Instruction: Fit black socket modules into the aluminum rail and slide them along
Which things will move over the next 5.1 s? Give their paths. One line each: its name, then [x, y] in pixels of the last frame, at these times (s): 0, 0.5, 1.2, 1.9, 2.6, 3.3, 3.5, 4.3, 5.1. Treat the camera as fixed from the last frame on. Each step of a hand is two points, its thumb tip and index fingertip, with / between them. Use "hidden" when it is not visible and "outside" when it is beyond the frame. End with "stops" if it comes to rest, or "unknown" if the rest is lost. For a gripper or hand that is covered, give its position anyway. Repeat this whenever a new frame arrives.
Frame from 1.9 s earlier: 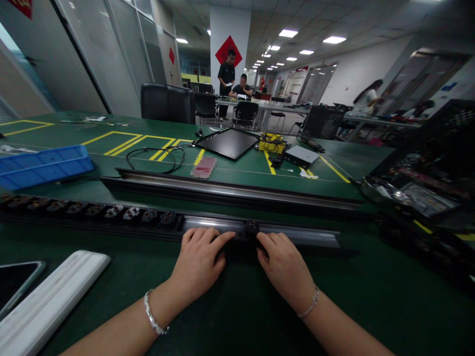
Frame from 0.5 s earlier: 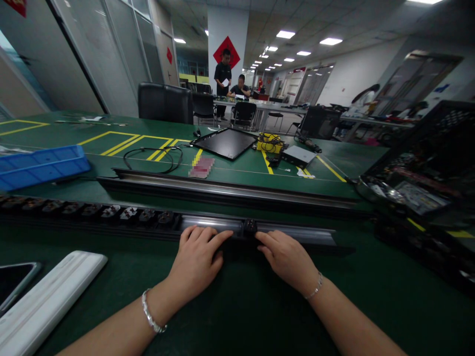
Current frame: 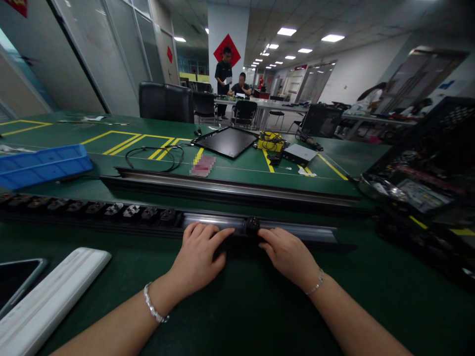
black socket module: [253, 225] [254, 225] [261, 224] [263, 226] [264, 226] [266, 224] stops
right hand: [264, 243]/[257, 236] [264, 243]/[259, 237] [272, 243]/[266, 235] [272, 244]/[267, 237] [273, 245]/[269, 236] [275, 245]/[270, 238] stops

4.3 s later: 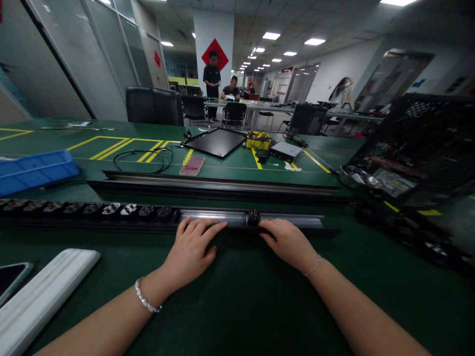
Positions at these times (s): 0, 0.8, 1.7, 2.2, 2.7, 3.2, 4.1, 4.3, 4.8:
black socket module: [254, 217] [255, 216] [254, 217] [256, 217] [256, 217] [259, 218] [261, 217] [264, 217] [274, 215]
aluminum rail with row of black sockets: [169, 217] [169, 217] [169, 217] [169, 217] [169, 217] [169, 217] [170, 216] [174, 217] [182, 214]
right hand: [264, 235]/[258, 228] [264, 234]/[259, 229] [265, 235]/[259, 228] [264, 235]/[259, 228] [266, 235]/[260, 228] [267, 235]/[263, 229] [268, 234]/[267, 230] [271, 233]/[270, 229] [279, 231]/[277, 226]

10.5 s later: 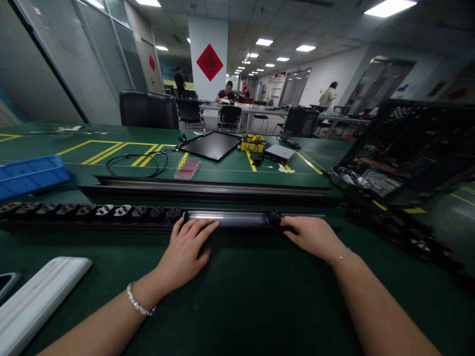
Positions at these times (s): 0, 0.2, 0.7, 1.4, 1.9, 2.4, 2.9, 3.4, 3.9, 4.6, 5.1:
black socket module: [275, 218] [275, 219] [276, 218] [282, 217] [282, 217] [286, 218] stops
right hand: [288, 232]/[282, 227] [288, 232]/[283, 228] [288, 231]/[283, 227] [289, 231]/[290, 229] [296, 230]/[288, 227] [300, 226]/[293, 228] [295, 219]/[301, 225] [293, 220]/[300, 228] [293, 220]/[299, 226] [293, 222]/[296, 232] [293, 222]/[296, 232]

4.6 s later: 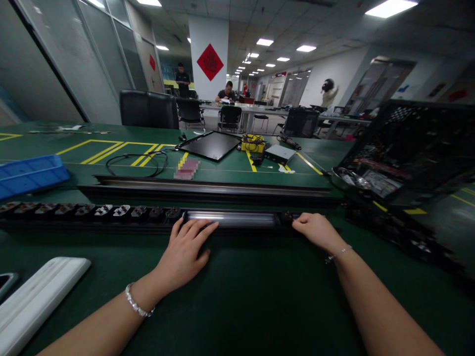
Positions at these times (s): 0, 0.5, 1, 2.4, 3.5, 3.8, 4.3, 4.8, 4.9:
black socket module: [286, 218] [287, 218] [287, 218] [291, 218] [294, 219] [296, 219] [298, 219] stops
right hand: [293, 222]/[296, 233] [293, 223]/[296, 232] [295, 223]/[294, 222] [300, 224]/[298, 220] [300, 221]/[303, 227] [303, 222]/[304, 224] [306, 222]/[304, 220] stops

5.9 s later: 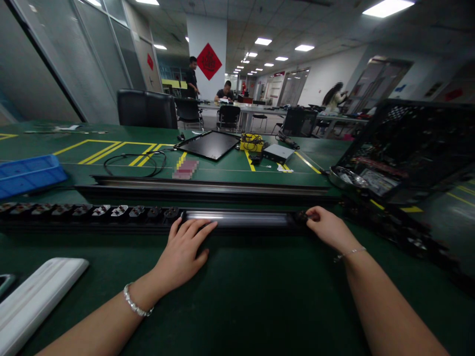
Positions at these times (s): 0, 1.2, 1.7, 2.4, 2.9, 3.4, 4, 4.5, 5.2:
black socket module: [301, 218] [305, 218] [308, 217] [312, 218] [313, 219] [313, 218] [313, 218] [316, 216] [318, 216]
right hand: [308, 221]/[305, 217] [314, 220]/[311, 215] [316, 220]/[313, 215] [321, 220]/[317, 217] [315, 211]/[319, 220] [313, 211]/[316, 220] [314, 212]/[315, 219] [309, 218]/[313, 217] [310, 218]/[317, 221]

